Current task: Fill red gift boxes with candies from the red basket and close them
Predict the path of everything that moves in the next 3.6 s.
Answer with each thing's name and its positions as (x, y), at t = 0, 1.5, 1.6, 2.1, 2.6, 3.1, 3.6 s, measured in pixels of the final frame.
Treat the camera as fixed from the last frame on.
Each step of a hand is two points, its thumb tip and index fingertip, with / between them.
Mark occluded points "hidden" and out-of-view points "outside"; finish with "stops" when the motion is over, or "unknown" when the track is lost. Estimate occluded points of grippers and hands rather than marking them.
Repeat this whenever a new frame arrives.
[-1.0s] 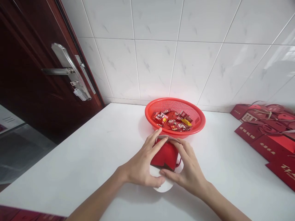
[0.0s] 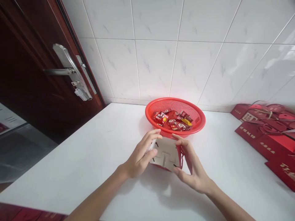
red gift box with cord handles: (165, 154) (163, 153) (162, 153) (155, 156) (154, 152) stops
left hand: (156, 149)/(162, 141) (163, 167)/(162, 138) (163, 167)/(162, 137) (156, 168)/(154, 131) (155, 158)/(155, 131) (155, 160)/(154, 134) (154, 168)/(154, 135)

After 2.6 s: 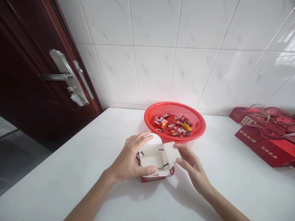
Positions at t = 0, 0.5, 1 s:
left hand: (155, 168)/(154, 138) (156, 171)/(154, 142) (155, 179)/(154, 142)

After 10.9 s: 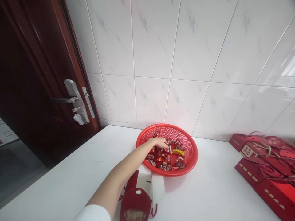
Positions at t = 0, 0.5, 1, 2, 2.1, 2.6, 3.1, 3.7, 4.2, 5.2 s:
handful of red wrapped candies: (169, 149) (165, 149) (165, 141) (178, 135) (179, 136) (180, 140) (180, 143) (174, 149) (167, 143) (166, 137)
left hand: (170, 150)/(166, 148) (161, 152)/(164, 148) (160, 143)/(163, 137) (159, 167)/(169, 160) (160, 169)/(169, 162) (162, 155)/(166, 150) (161, 165)/(168, 162) (159, 170)/(159, 165) (168, 141)/(170, 136) (162, 139)/(162, 128)

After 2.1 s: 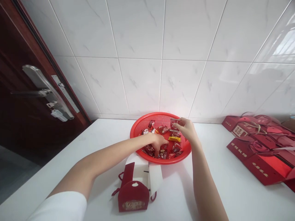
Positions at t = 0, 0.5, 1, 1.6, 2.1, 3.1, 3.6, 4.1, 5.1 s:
handful of red wrapped candies: (175, 123) (175, 128) (176, 130) (170, 137) (162, 132) (161, 126) (161, 129) (166, 125) (169, 124)
left hand: (156, 158)/(165, 150) (158, 144)/(162, 139) (157, 153)/(164, 150) (156, 159)/(156, 153) (163, 130)/(165, 125) (157, 129)/(156, 117) (158, 131)/(158, 119) (149, 135)/(152, 132) (154, 129)/(156, 125)
right hand: (174, 123)/(177, 126) (172, 127)/(175, 130) (173, 128)/(173, 129) (171, 142)/(172, 141) (165, 138)/(161, 131) (162, 131)/(165, 129) (159, 132)/(160, 130) (161, 127)/(163, 128) (163, 123)/(164, 124)

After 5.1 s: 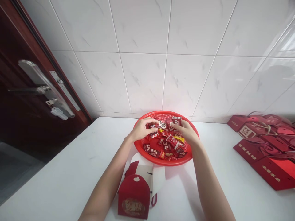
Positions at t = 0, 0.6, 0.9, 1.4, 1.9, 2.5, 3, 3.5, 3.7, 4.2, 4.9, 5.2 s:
handful of red wrapped candies: (174, 123) (174, 122) (177, 121) (181, 119) (185, 117) (181, 119) (182, 118) (182, 119) (183, 119) (182, 120) (183, 125) (184, 123)
left hand: (158, 129)/(159, 124) (156, 128)/(159, 125) (154, 128)/(159, 128) (166, 143)/(173, 143) (174, 118)/(166, 125) (170, 112)/(162, 120) (173, 121)/(170, 121) (175, 121)/(172, 120) (176, 123)/(173, 122) (170, 123)/(169, 122) (177, 125)/(174, 127) (178, 125)/(174, 132)
right hand: (168, 123)/(169, 124) (169, 123)/(169, 122) (171, 121)/(171, 121) (175, 118)/(176, 119) (179, 115)/(179, 118) (175, 118)/(173, 118) (178, 117)/(176, 117) (177, 118)/(175, 119) (177, 118)/(176, 119) (176, 119)/(176, 120) (175, 126)/(177, 128) (178, 124)/(178, 123)

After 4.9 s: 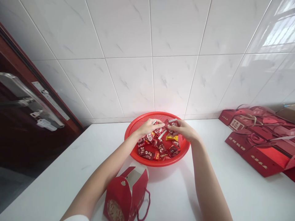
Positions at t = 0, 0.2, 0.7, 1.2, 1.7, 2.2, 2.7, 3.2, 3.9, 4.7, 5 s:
handful of red wrapped candies: (173, 125) (174, 123) (175, 122) stops
yellow wrapped candy: (172, 138) (172, 138) (172, 138) (173, 138) (169, 114) (168, 118) (170, 121) (170, 121) (171, 122) (173, 122) (174, 121)
left hand: (167, 125)/(165, 128) (168, 125)/(166, 132) (163, 143)/(165, 143) (169, 143)/(170, 140) (173, 121)/(167, 118) (173, 125)/(167, 119) (162, 124)/(167, 123) (164, 131)/(164, 131) (167, 117)/(169, 118) (167, 132)/(167, 129) (169, 161)/(177, 152)
right hand: (165, 127)/(168, 129) (168, 124)/(168, 124) (169, 123)/(170, 122) (170, 123)/(171, 122) (172, 120)/(174, 120) (169, 119)/(170, 119) (171, 119)/(174, 120) (171, 120)/(174, 120) (171, 120)/(172, 120) (174, 119)/(175, 119) (176, 118)/(177, 118)

